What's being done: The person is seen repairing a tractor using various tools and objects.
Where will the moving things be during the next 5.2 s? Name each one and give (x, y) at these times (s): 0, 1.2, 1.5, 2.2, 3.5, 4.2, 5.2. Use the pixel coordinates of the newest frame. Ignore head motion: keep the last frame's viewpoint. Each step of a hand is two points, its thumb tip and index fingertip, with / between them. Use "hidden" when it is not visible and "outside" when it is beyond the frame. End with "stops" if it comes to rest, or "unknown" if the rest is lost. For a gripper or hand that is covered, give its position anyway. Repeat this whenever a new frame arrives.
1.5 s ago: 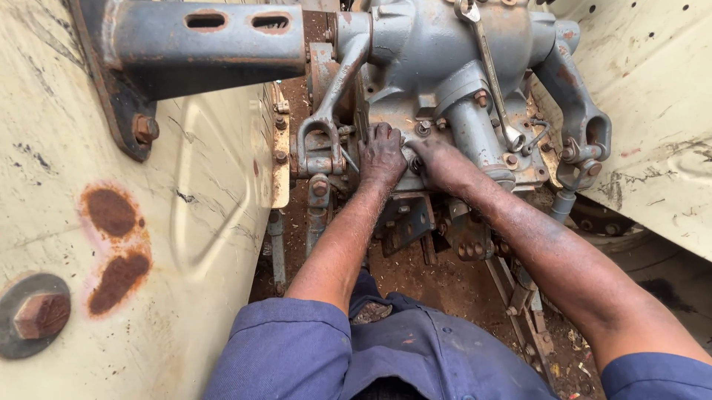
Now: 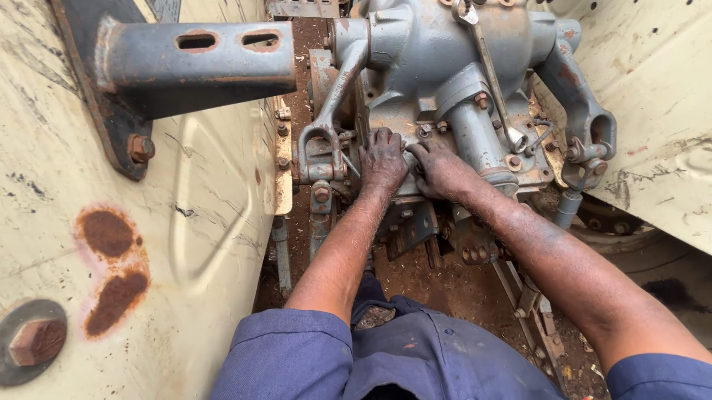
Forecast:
long silver ring spanner: (491, 76) (491, 76) (491, 76) (491, 76) (491, 76) (478, 54) (456, 254)
left hand: (399, 154)/(397, 141) (398, 154)/(396, 141) (399, 155)/(396, 142) (398, 155)/(396, 141) (396, 153)/(396, 142) (400, 144)/(393, 135) (414, 159)/(417, 157)
right hand: (418, 175)/(417, 142) (416, 170)/(424, 152) (415, 171)/(423, 149) (414, 173)/(423, 148) (421, 166)/(432, 162) (490, 104)/(496, 85) (460, 258)/(452, 272)

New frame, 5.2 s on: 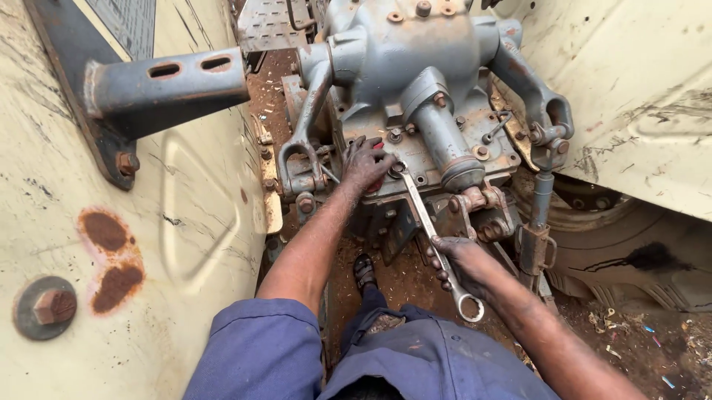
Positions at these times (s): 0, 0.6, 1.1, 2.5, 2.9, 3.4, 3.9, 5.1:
long silver ring spanner: (433, 236) (419, 230) (398, 235) (375, 236) (370, 235) (369, 231) (368, 230) (537, 206)
red cloth rag: (376, 164) (377, 148) (380, 147) (379, 169) (376, 168) (373, 163) (372, 166) (374, 183)
left hand: (387, 158)/(390, 157) (400, 160)/(394, 159) (401, 158)/(392, 156) (404, 163)/(396, 160) (400, 161)/(393, 158) (398, 159)/(392, 156) (400, 160)/(394, 157) (394, 157)/(386, 142)
right hand: (438, 239)/(433, 254) (411, 244)/(406, 260) (411, 234)/(376, 266) (450, 234)/(411, 255) (457, 235)/(420, 258) (456, 229)/(412, 255) (414, 217)/(385, 237) (502, 225)/(498, 252)

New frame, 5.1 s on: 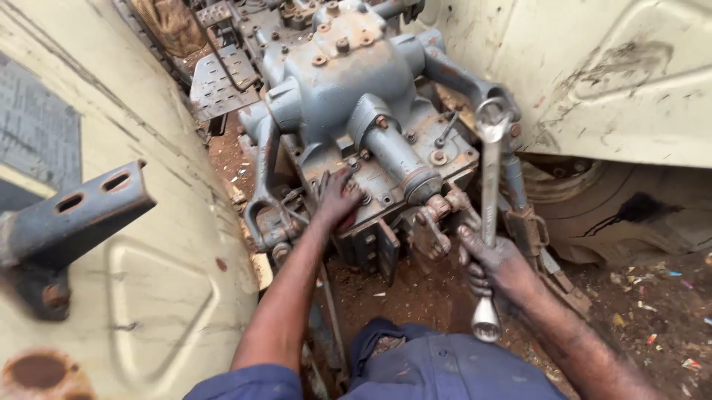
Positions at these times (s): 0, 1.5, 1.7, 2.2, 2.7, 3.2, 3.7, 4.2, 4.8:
long silver ring spanner: (489, 211) (391, 176) (363, 192) (366, 199) (372, 202) (374, 198) stops
red cloth rag: (347, 216) (373, 179) (351, 188) (346, 198) (351, 205) stops
left hand: (359, 186)/(349, 172) (345, 142)/(359, 151) (323, 153)/(333, 166) (323, 168)/(334, 179) (330, 171)/(337, 180) (337, 171)/(342, 181) stops
right hand: (464, 237)/(468, 264) (423, 177)/(406, 157) (417, 117)/(419, 115) (408, 130)/(414, 121) (417, 131)/(407, 124) (414, 133)/(412, 122) (416, 131)/(405, 125) (414, 131)/(404, 123) (413, 130)/(409, 118)

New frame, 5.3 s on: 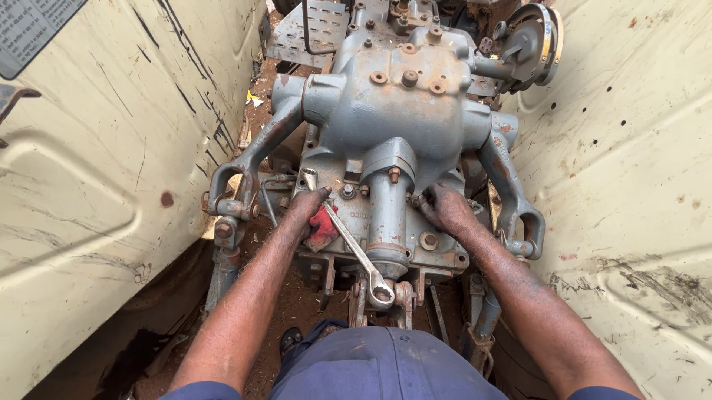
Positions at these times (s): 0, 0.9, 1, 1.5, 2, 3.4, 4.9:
long silver ring spanner: (346, 236) (345, 237) (345, 236) (345, 234) (345, 236) (370, 227) (280, 228)
red cloth rag: (322, 227) (320, 228) (320, 228) (321, 227) (321, 228) (372, 218) (438, 181)
left hand: (327, 188)/(329, 198) (325, 190)/(325, 200) (325, 188)/(326, 198) (325, 189)/(325, 198) (324, 189)/(325, 198) (363, 153)/(372, 179) (214, 157)/(240, 186)
right hand: (422, 204)/(422, 190) (417, 202)/(421, 194) (417, 202)/(417, 189) (419, 203)/(420, 192) (421, 202)/(423, 193) (415, 240)/(401, 220) (424, 192)/(435, 188)

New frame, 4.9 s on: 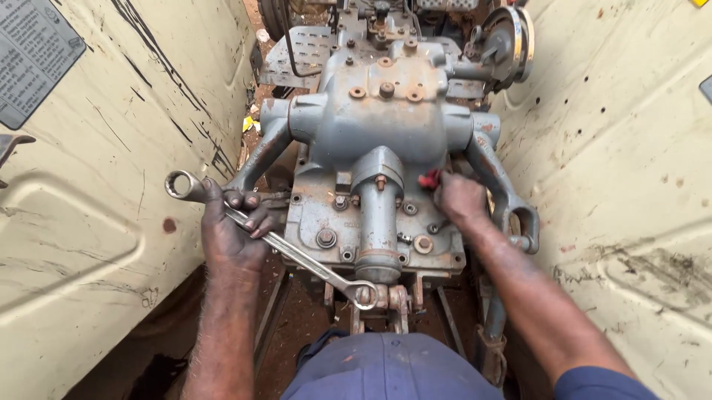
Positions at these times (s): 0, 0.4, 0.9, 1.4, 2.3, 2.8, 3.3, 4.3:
long silver ring spanner: (273, 239) (276, 247) (317, 248) (315, 244) (316, 247) (323, 252) stops
red cloth rag: (431, 180) (443, 163) (456, 165) stops
left hand: (204, 178)/(231, 203) (237, 177)/(254, 200) (301, 186)/(308, 203) (306, 194)/(311, 211) (298, 196)/(308, 211) (309, 192)/(316, 209) stops
right hand: (417, 192)/(428, 186) (438, 180)/(446, 180) (403, 232)/(402, 213) (422, 200)/(424, 198) (418, 195)/(414, 190) (418, 203)/(416, 190) (422, 202)/(412, 188) (416, 200)/(429, 194)

